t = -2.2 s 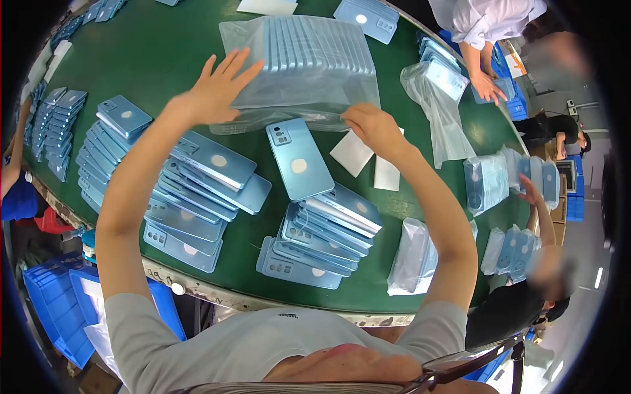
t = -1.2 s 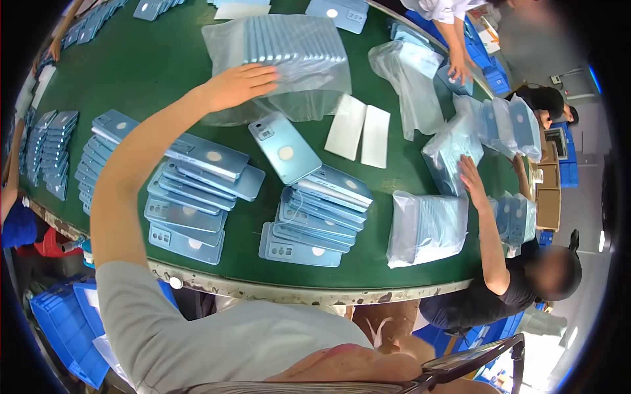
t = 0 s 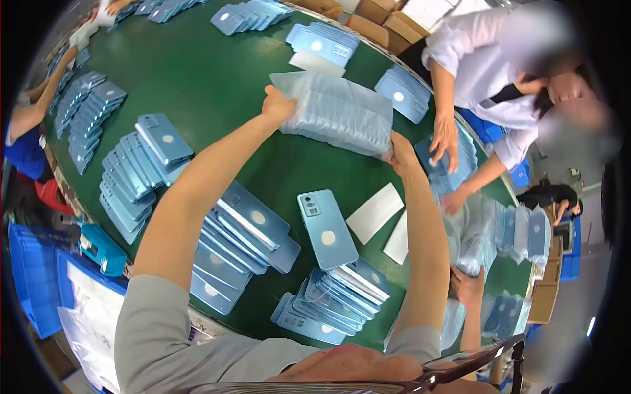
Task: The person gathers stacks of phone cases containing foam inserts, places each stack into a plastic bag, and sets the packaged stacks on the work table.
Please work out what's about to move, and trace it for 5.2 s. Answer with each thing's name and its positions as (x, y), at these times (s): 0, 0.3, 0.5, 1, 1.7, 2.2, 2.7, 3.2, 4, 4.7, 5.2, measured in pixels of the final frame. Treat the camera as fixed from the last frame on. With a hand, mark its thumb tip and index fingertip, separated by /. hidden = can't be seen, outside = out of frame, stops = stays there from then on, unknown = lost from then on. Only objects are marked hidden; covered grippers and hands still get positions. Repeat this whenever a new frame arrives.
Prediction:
bagged stack of blue phone cases: (337, 113) (294, 127) (269, 127) (250, 106) (241, 134) (272, 131) (261, 139) (282, 133) (464, 281) (449, 341) (449, 341)
bagged stack of blue phone cases: (449, 323) (449, 323) (449, 323) (449, 323) (449, 323) (449, 323) (449, 323) (449, 323) (449, 323) (413, 322) (437, 357)
left hand: (293, 97)/(275, 98) (241, 118)/(245, 107) (243, 100)/(245, 101) (251, 111)/(241, 100) (253, 120)/(248, 108) (252, 102)/(258, 94) (243, 115)/(252, 101) (256, 115)/(244, 102) (442, 227)/(425, 213) (395, 347)/(391, 333) (383, 389)/(388, 366)
right hand: (388, 127)/(379, 131) (345, 122)/(353, 112) (297, 131)/(320, 104) (85, 222)/(93, 221) (108, 267)/(117, 270) (114, 105)/(129, 106) (245, 113)/(261, 112) (265, 124)/(288, 87) (496, 280)/(510, 279) (458, 368)/(450, 353) (463, 376)/(458, 365)

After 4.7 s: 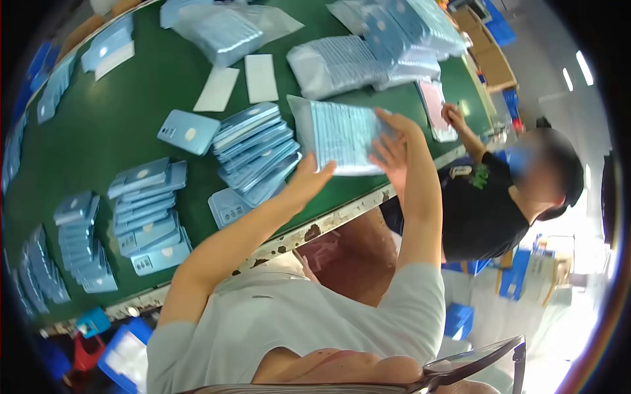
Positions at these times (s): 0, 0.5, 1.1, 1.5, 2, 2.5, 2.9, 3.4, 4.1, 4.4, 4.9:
bagged stack of blue phone cases: (340, 136) (386, 145) (75, 135) (66, 137) stops
stack of blue phone cases: (253, 158) (253, 158) (253, 158) (253, 158) (250, 156) (266, 147) (275, 142) (264, 166) (273, 152) (282, 143) (276, 149)
left hand: (330, 165)/(320, 158) (351, 209)/(324, 183) (65, 180)/(57, 174) (255, 253)/(265, 240) (264, 189)/(247, 177) (266, 160)/(239, 147) (265, 176)/(236, 149) (263, 173)/(223, 157) (268, 168)/(278, 167) (183, 276)/(185, 258) outside
right hand: (409, 129)/(392, 126) (435, 138)/(423, 135) (137, 139)/(139, 109) (214, 118)/(202, 114) (257, 135)/(270, 125) (275, 158)/(298, 145) (272, 173)/(295, 140) (279, 146)/(290, 149) (262, 181)/(291, 135) (279, 154)/(286, 111) (284, 159)/(279, 113)

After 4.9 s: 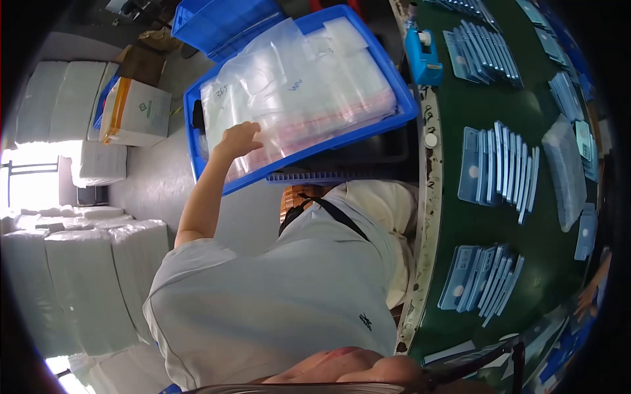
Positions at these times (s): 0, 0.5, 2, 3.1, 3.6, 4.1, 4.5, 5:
stack of blue phone cases: (452, 353) (454, 355) (559, 294) (553, 288) stops
stack of blue phone cases: (481, 281) (481, 281) (481, 281) (481, 281) (483, 283) (497, 285) (513, 292) (499, 286)
clear plastic bag: (258, 98) (244, 133) (576, 307) (547, 262) (550, 267) stops
left hand: (256, 146)/(251, 142) (226, 78)/(235, 87) (577, 296)/(585, 294) (538, 265)/(551, 258) (458, 275)/(450, 280) (502, 298)/(510, 272) (502, 298)/(525, 280) (507, 300)/(511, 258)
right hand: (444, 361)/(470, 370) (443, 359)/(465, 369) (546, 289)/(563, 298) (528, 307)/(529, 310) (504, 303)/(511, 306) (502, 303)/(508, 308) (498, 299)/(508, 318) (502, 298)/(501, 313)

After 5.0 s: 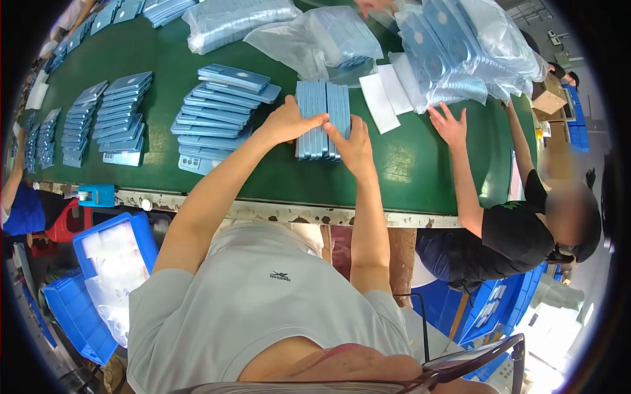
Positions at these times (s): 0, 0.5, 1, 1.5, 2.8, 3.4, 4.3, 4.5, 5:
stack of blue phone cases: (345, 37) (345, 37) (345, 37) (345, 37) (345, 37) (345, 37) (345, 37) (345, 37) (365, 58)
stack of blue phone cases: (322, 119) (325, 110) (327, 99) (321, 89) (328, 123) (341, 127) (313, 42) (309, 19) (306, 19)
clear plastic bag: (314, 43) (314, 43) (314, 43) (314, 43) (314, 43) (314, 43) (310, 26) (314, 31) (331, 62)
left hand: (328, 119)/(291, 111) (276, 100)/(281, 98) (172, 3)/outside (229, 27)/(237, 22) (306, 156)/(302, 117) (305, 168)/(326, 152) (302, 40)/(299, 38) (304, 46)/(299, 46) (294, 69)/(289, 66)
right hand: (325, 126)/(350, 116) (332, 143)/(354, 97) (334, 149)/(355, 109) (325, 140)/(346, 100) (319, 160)/(359, 140) (362, 158)/(382, 137) (320, 77)/(342, 48) (303, 52)/(333, 31) (297, 61)/(336, 47)

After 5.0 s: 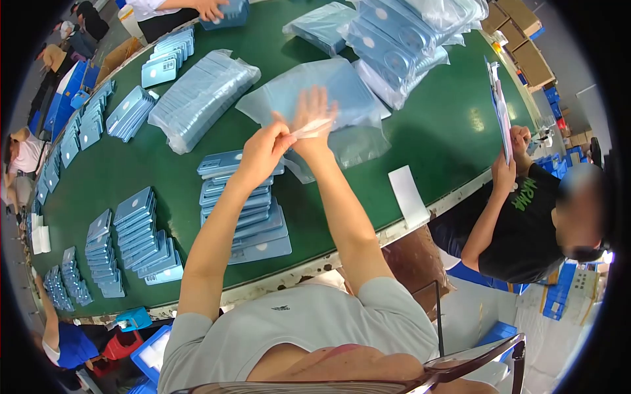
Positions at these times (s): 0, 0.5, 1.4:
stack of blue phone cases: (340, 89) (329, 81) (329, 81)
stack of blue phone cases: (294, 101) (276, 89) (276, 89)
clear plastic bag: (315, 110) (314, 106) (307, 97)
white foam sheet: (408, 196) (408, 196) (400, 178)
left hand: (291, 138)/(285, 137) (280, 143)/(276, 139) (253, 128)/(271, 122)
right hand: (284, 123)/(312, 93) (316, 141)/(318, 118) (397, 203)/(394, 196)

